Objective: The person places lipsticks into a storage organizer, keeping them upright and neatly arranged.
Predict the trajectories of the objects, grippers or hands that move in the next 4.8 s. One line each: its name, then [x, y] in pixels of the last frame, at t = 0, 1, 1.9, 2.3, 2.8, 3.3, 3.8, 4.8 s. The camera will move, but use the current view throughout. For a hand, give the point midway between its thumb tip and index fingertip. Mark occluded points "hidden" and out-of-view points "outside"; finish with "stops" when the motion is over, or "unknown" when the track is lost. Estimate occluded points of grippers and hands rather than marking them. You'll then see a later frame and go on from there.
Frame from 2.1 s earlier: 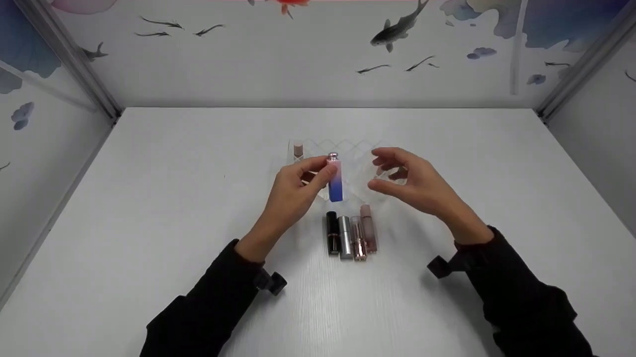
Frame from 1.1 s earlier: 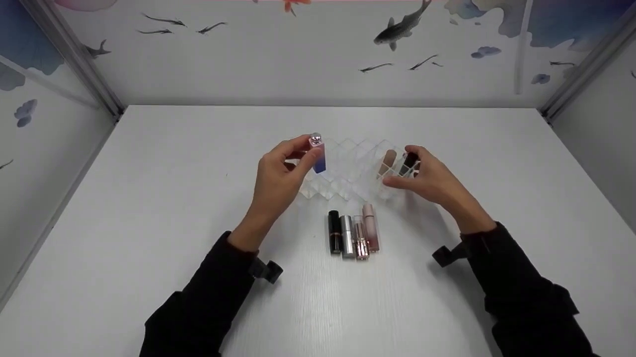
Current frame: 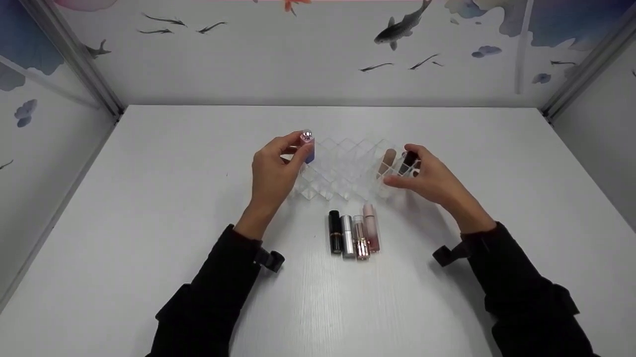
pink and blue gradient lipstick with silver top: [308, 148] [309, 158] [310, 164] stops
left hand: [314, 142] [316, 156] [314, 161] [313, 159] [314, 161] [313, 159] [306, 159] [298, 160]

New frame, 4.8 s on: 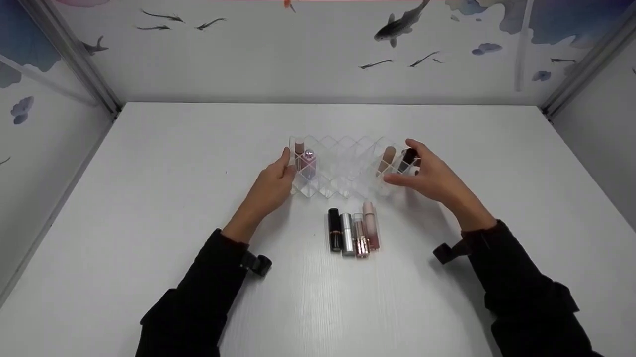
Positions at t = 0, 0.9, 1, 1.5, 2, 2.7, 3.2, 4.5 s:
pink gradient lip gloss tube: [371, 225] [371, 225] [371, 225] [371, 225] [371, 225] [375, 236] [382, 236] [377, 219]
right hand: [401, 159] [400, 158] [400, 158] [390, 159] [375, 206] [380, 222] [391, 226] [392, 212]

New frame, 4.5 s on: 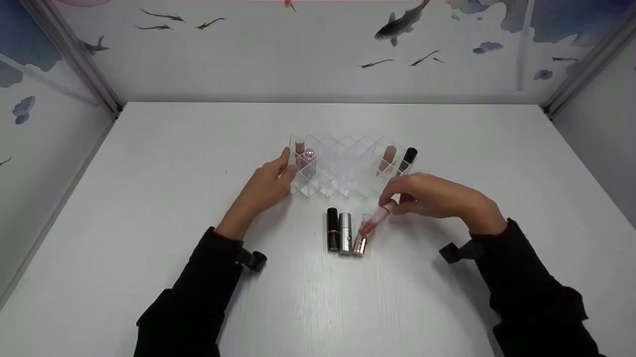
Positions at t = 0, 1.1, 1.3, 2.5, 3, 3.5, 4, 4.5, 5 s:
pink gradient lip gloss tube: [378, 218] [364, 178] [362, 178] [356, 171] [354, 169] [352, 171] [352, 172] [351, 172] [350, 176]
left hand: [298, 159] [335, 175] [346, 185] [341, 176] [338, 173] [336, 179] [339, 181] [338, 184] [337, 190]
right hand: [392, 212] [382, 183] [381, 183] [378, 180] [376, 178] stops

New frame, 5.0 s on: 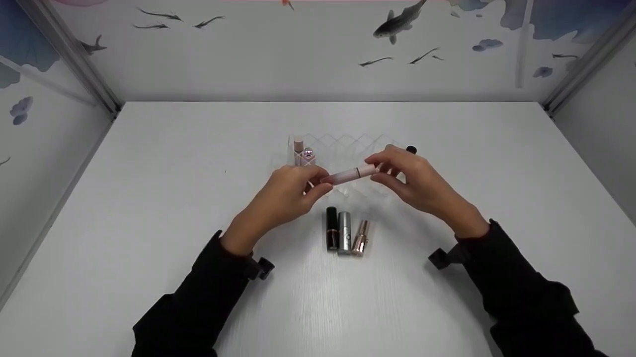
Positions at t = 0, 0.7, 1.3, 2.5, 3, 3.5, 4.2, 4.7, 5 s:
pink gradient lip gloss tube: [349, 176] [350, 180] [351, 176] [369, 196] [371, 195] stops
left hand: [336, 189] [339, 196] [340, 191] [373, 228] [377, 228] [376, 227] [372, 220] [328, 165] [300, 149]

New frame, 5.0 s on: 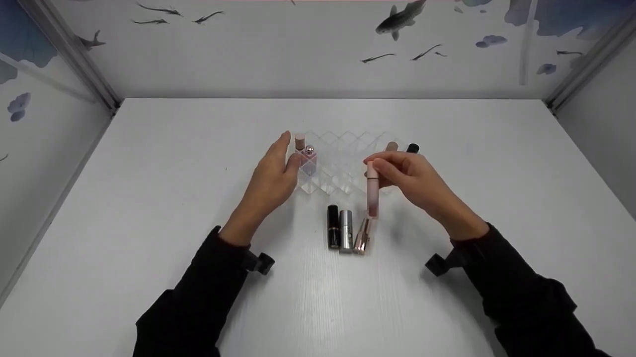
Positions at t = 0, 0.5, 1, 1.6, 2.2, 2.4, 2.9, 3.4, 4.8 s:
pink gradient lip gloss tube: [373, 189] [372, 186] [379, 168] [395, 150] [387, 155] [385, 159] [380, 166] stops
left hand: [302, 146] [297, 157] stops
right hand: [374, 167] [376, 164] [391, 149] [408, 134] [398, 143] [394, 148] [390, 154] [391, 152] [406, 154]

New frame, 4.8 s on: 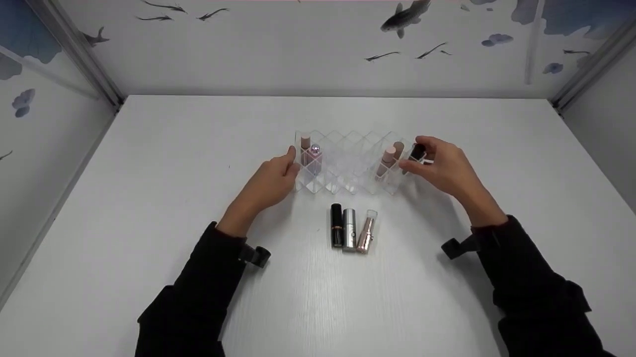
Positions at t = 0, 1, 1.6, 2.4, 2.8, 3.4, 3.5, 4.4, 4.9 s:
left hand: [302, 158] [302, 157] [310, 151] [340, 212] [341, 215] [340, 214] [340, 214] [337, 218] [331, 210]

